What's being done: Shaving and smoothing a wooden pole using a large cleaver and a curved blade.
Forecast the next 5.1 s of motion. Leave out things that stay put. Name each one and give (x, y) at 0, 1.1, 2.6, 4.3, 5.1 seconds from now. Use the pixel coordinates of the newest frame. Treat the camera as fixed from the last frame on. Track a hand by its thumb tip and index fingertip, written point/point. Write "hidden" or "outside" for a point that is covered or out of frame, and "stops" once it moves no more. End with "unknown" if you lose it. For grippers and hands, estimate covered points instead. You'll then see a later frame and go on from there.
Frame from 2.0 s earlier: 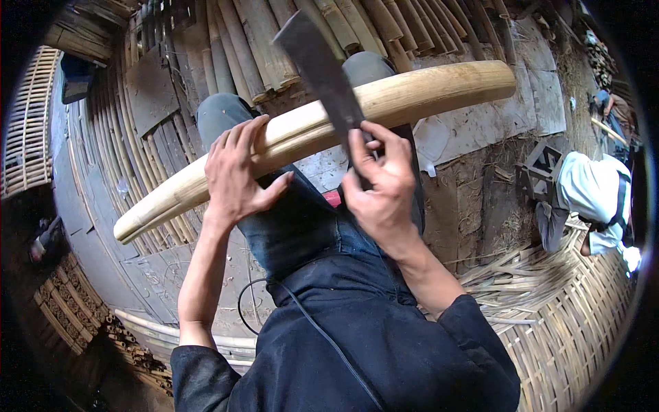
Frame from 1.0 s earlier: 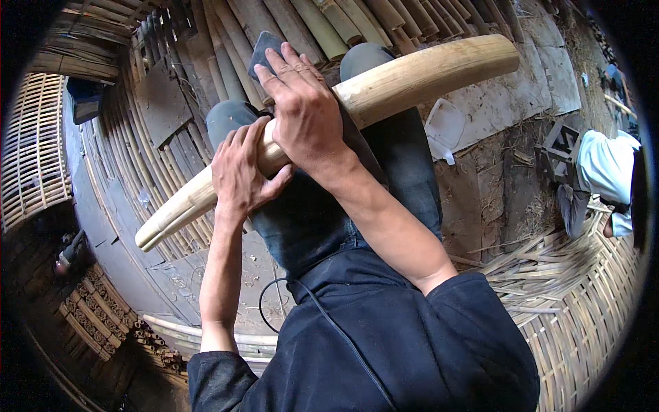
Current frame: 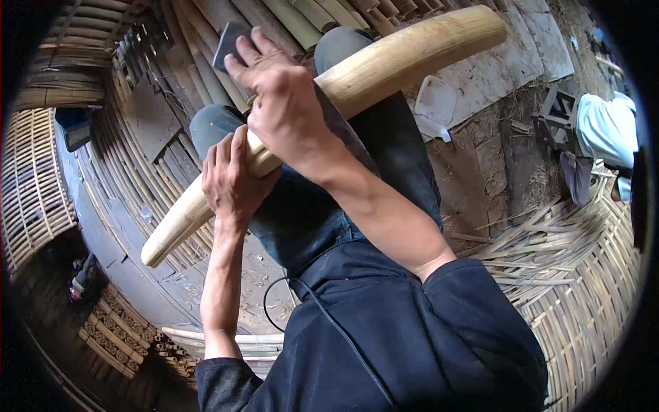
large dark cleaver: (290, 91) (285, 84) (261, 104) (351, 31) (380, 69)
yellowish shaved bamboo pole: (304, 108) (291, 117) (280, 93) hidden hidden
grey-tan bamboo pole: hidden hidden hidden (211, 3) (250, 41)
left hand: (271, 163)/(247, 125) (269, 162)/(243, 127) (253, 154)/(234, 104) (262, 33)/(256, 49) (263, 217)/(231, 171)
right hand: (262, 76)/(234, 53) (265, 76)/(232, 47) (268, 120)/(236, 75) (395, 46)/(364, 50) (400, 133)/(375, 79)

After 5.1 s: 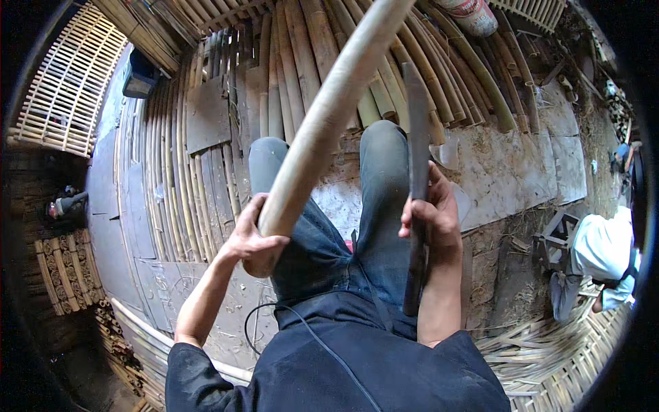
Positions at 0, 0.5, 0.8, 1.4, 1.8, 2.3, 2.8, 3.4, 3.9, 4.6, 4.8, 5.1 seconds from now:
large dark cleaver: (418, 160) (436, 164) (443, 159) (412, 159) (389, 164) (349, 151) (340, 156) (343, 151) (338, 153) (349, 141) (312, 168) (301, 179)
grey-tan bamboo pole: (335, 103) (263, 61) (248, 80) (294, 222) (285, 217) (279, 228) (270, 235) (282, 226) (273, 232) stops
left hand: (286, 239)/(275, 194) (226, 107)/(274, 60) (244, 55)/(252, 57) (273, 228)/(286, 221) (322, 211)/(308, 166) (308, 240)/(304, 198) (291, 248)/(287, 198) (335, 209)/(328, 175) (302, 237)/(297, 183) (301, 240)/(299, 192) stops
right hand: (417, 204)/(412, 166) (429, 212)/(429, 166) (428, 214)/(436, 175) (400, 192)/(432, 148) (387, 188)/(400, 156) (365, 209)/(358, 173) (352, 204)/(334, 170) (353, 198)/(337, 163) (351, 202)/(329, 167) (357, 195)/(336, 159) (337, 205)/(314, 178) (324, 208)/(305, 184)

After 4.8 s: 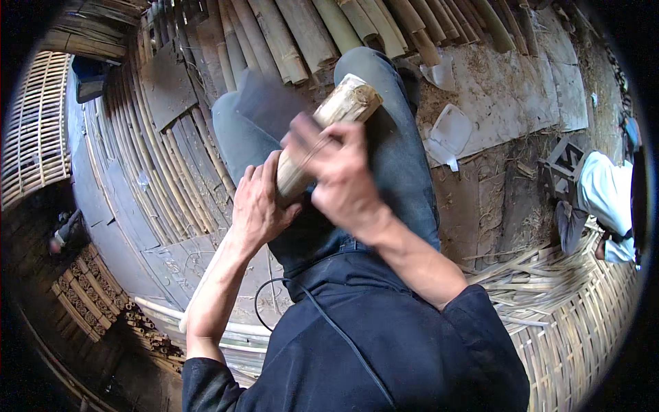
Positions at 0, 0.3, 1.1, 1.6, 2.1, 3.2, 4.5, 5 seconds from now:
large dark cleaver: (288, 124) (278, 141) (335, 81) (388, 73) (293, 114) (389, 73) (430, 133) (465, 142)
grey-tan bamboo pole: (259, 206) (259, 208) (261, 205) (267, 205) (267, 202) (272, 197) (225, 54) (311, 117)
left hand: (292, 203)/(278, 154) (291, 203)/(276, 154) (296, 200)/(277, 147) (309, 194)/(287, 147) (307, 191)/(287, 144) (313, 194)/(294, 160) (77, 206)/(93, 183) (164, 210)/(187, 199)
right hand: (329, 163)/(294, 137) (314, 169)/(284, 146) (345, 154)/(315, 120) (396, 135)/(377, 81) (342, 159)/(302, 126) (395, 124)/(381, 75) (439, 156)/(419, 132) (457, 153)/(452, 140)

